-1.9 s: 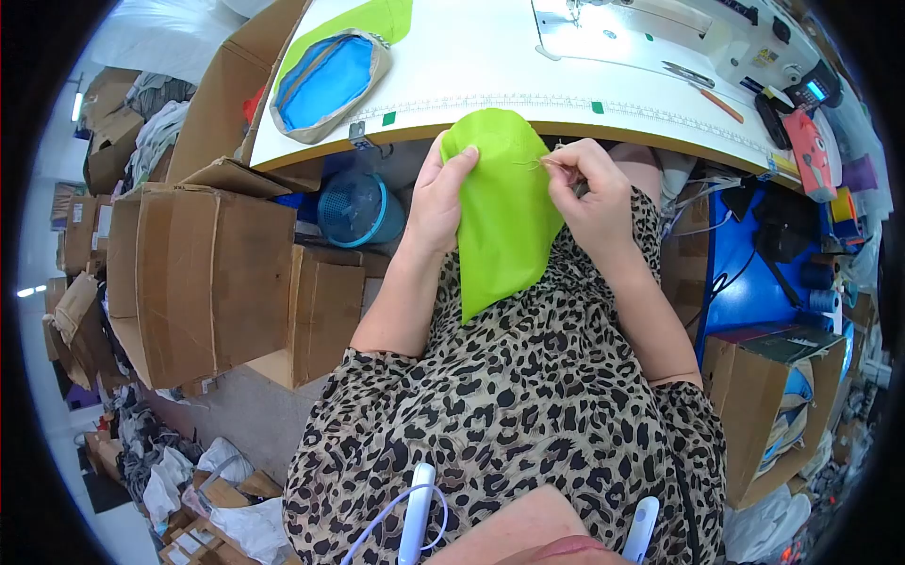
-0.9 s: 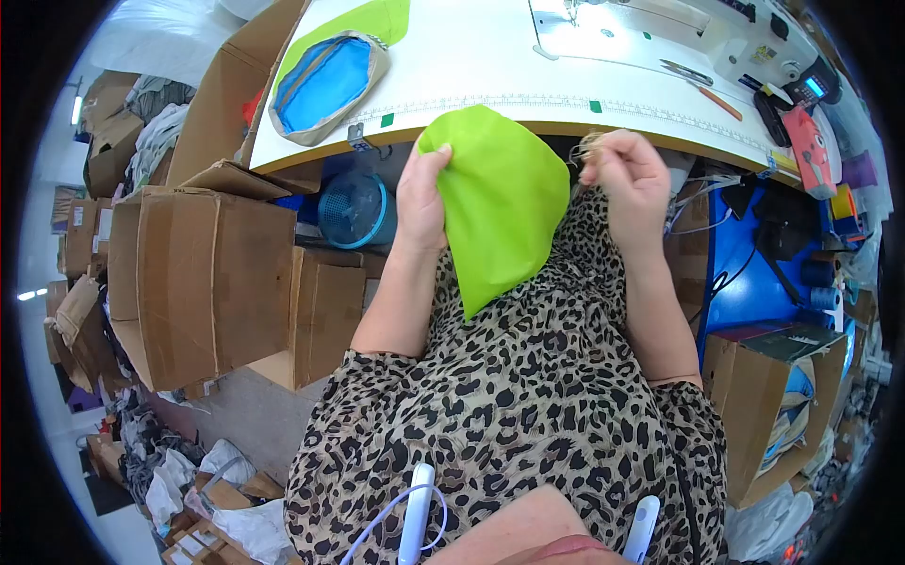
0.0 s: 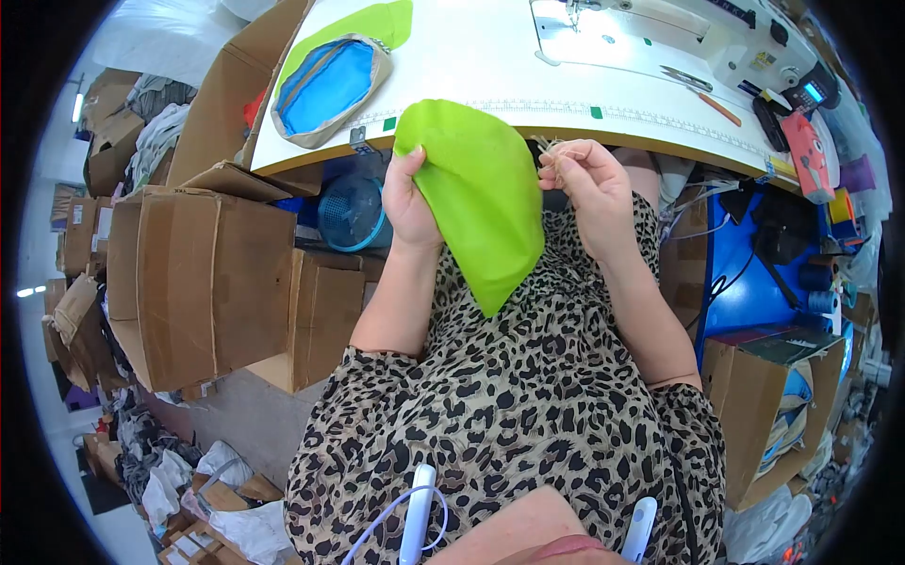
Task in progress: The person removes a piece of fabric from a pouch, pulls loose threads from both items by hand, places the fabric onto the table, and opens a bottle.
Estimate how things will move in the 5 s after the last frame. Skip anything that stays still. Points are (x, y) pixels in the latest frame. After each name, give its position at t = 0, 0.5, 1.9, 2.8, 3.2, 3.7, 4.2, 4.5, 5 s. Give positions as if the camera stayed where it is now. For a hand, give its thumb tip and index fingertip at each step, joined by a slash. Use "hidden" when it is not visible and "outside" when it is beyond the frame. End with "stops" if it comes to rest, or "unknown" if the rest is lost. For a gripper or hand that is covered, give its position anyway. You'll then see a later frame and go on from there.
lime green fabric piece: (481, 195) (504, 182) (520, 225) (474, 208) (471, 214) (452, 180) (457, 41) (476, 73) (484, 70)
bunch of loose beige threads: (546, 147) (577, 132) (551, 168) (556, 174) (527, 182) (613, 151) (645, 151) (651, 155) (586, 163)
left hand: (410, 149)/(449, 114) (427, 161)/(442, 117) (529, 197)/(533, 179) (429, 167)/(484, 146) (428, 171)/(491, 150) (378, 137)/(420, 113) (503, 84)/(502, 81) (510, 125)/(513, 114) (519, 180)/(525, 125)
right hand: (559, 160)/(552, 160) (578, 138)/(572, 143) (563, 169)/(565, 163) (562, 185)/(563, 183) (537, 186)/(539, 179) (628, 151)/(624, 152) (652, 155)/(650, 157) (659, 160)/(656, 162) (593, 177)/(591, 177)

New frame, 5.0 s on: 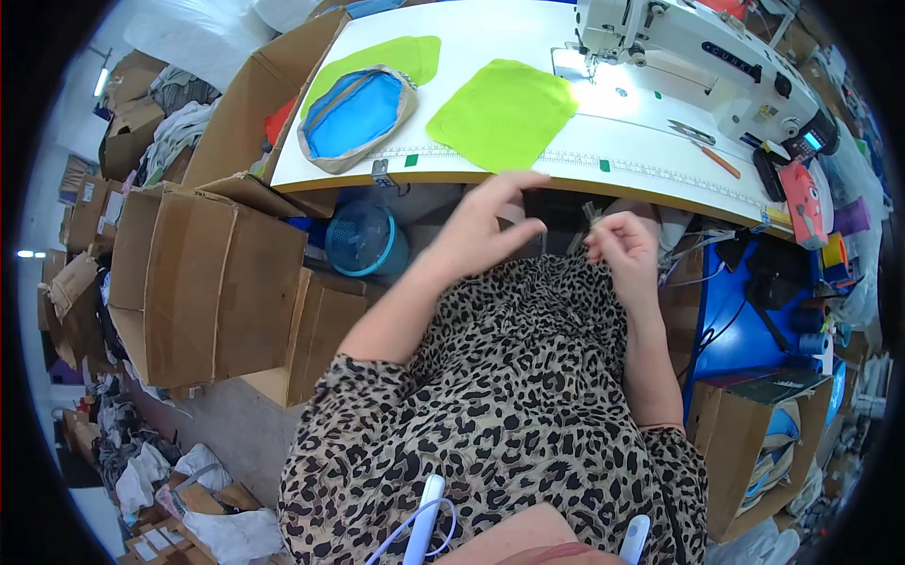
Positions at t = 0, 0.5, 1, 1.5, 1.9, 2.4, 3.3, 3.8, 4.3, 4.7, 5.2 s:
bunch of loose beige threads: (593, 216) (553, 250) (362, 221) (379, 230) (391, 237) hidden hidden hidden hidden hidden hidden
left hand: (532, 228)/(542, 179) (544, 260)/(549, 246) (353, 216)/(355, 217) (393, 237)/(383, 218) (388, 237)/(389, 239) (358, 239)/(352, 237) (397, 256)/(390, 252) (479, 126)/(478, 122) (522, 71)/(521, 66) (474, 40)/(469, 44) (517, 74)/(519, 70)
right hand: (598, 229)/(596, 229) (551, 252)/(555, 235) (572, 251)/(567, 216) (631, 235)/(625, 208) (636, 238)/(627, 213) unknown

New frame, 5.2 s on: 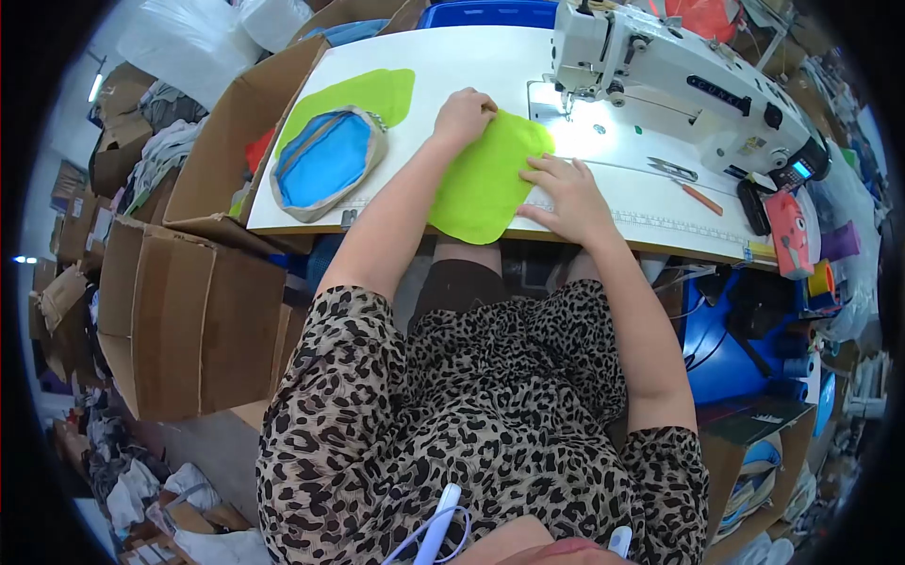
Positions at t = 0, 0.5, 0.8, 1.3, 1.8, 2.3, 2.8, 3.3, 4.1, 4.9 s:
lime green fabric piece: (484, 172) (476, 172) (471, 164) (476, 177) (506, 244) (507, 302) (507, 326) (508, 324) (473, 285) (527, 185)
left hand: (490, 114)/(492, 109) (471, 97)/(468, 98) (459, 90)/(454, 88) (459, 133)/(456, 125) (486, 275)/(483, 275) (496, 258)/(492, 238) (505, 268)/(504, 235) (509, 265)/(504, 234) (475, 195)/(488, 188) (557, 423)/(588, 427)
right hand: (521, 210)/(529, 174) (520, 206)/(532, 170) (519, 207)/(532, 170) (530, 197)/(540, 166) (537, 268)/(541, 256) (550, 268)/(547, 268) (538, 280)/(543, 266) (552, 296)/(561, 290) (765, 341)/(744, 347) (585, 180)/(604, 159)

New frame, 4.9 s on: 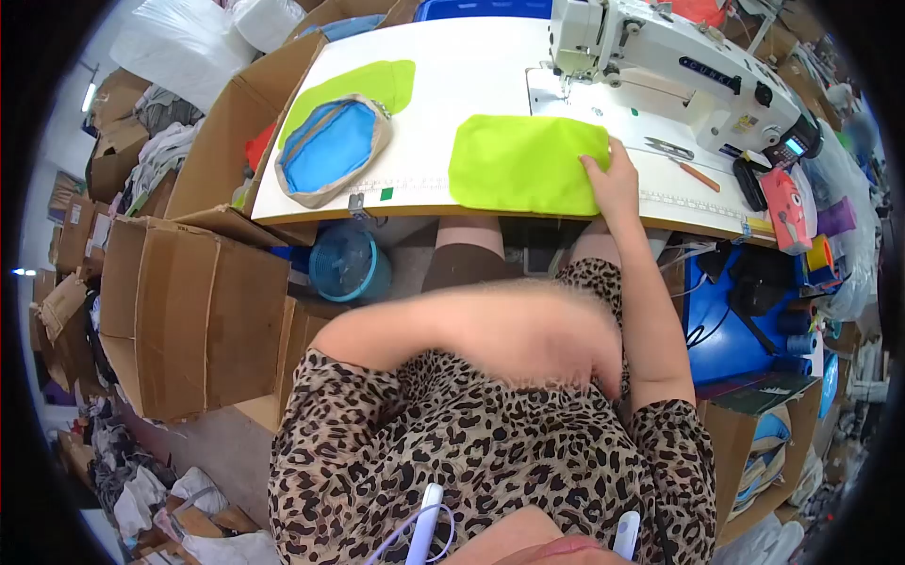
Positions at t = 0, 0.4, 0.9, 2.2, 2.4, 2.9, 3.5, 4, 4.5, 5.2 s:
lime green fabric piece: (529, 164) (527, 160) (526, 162) (537, 172) (503, 152) (493, 152) (512, 160) (492, 212) (489, 155) (482, 150)
left hand: (577, 379)/(608, 382) (585, 553)/(608, 563) (552, 523)/(589, 542) (470, 186)/(480, 169) (472, 202)/(473, 182) (532, 239)/(529, 195) (471, 206)/(454, 173) (477, 181)/(453, 156) (503, 154)/(526, 137) (528, 157)/(527, 130)
right hand: (586, 158)/(602, 137) (593, 168)/(607, 144) (590, 173)/(596, 154) (672, 162)/(657, 179) (648, 158)/(637, 164) (603, 184)/(602, 172) unknown

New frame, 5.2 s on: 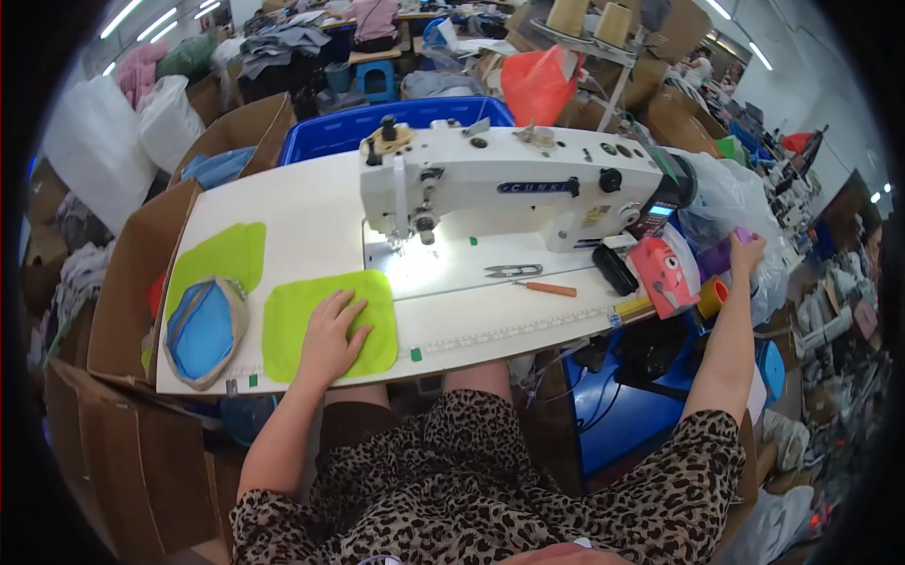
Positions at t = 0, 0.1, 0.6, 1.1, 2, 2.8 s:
translucent purple bottle: (721, 254) (725, 252) (683, 271) (400, 409) (412, 493) (407, 520)
purple bottle lid: (741, 236) (751, 228) (743, 233) (372, 442) (394, 514) outside
left hand: (365, 330)/(360, 303) (365, 328)/(359, 303) (409, 363)/(391, 316) (414, 428)/(368, 391) (416, 541)/(415, 481) outside/(428, 532)
right hand: (733, 230)/(755, 233) (740, 224)/(764, 224) (727, 258)/(751, 185) (374, 462)/(362, 406) (444, 424)/(472, 352) outside

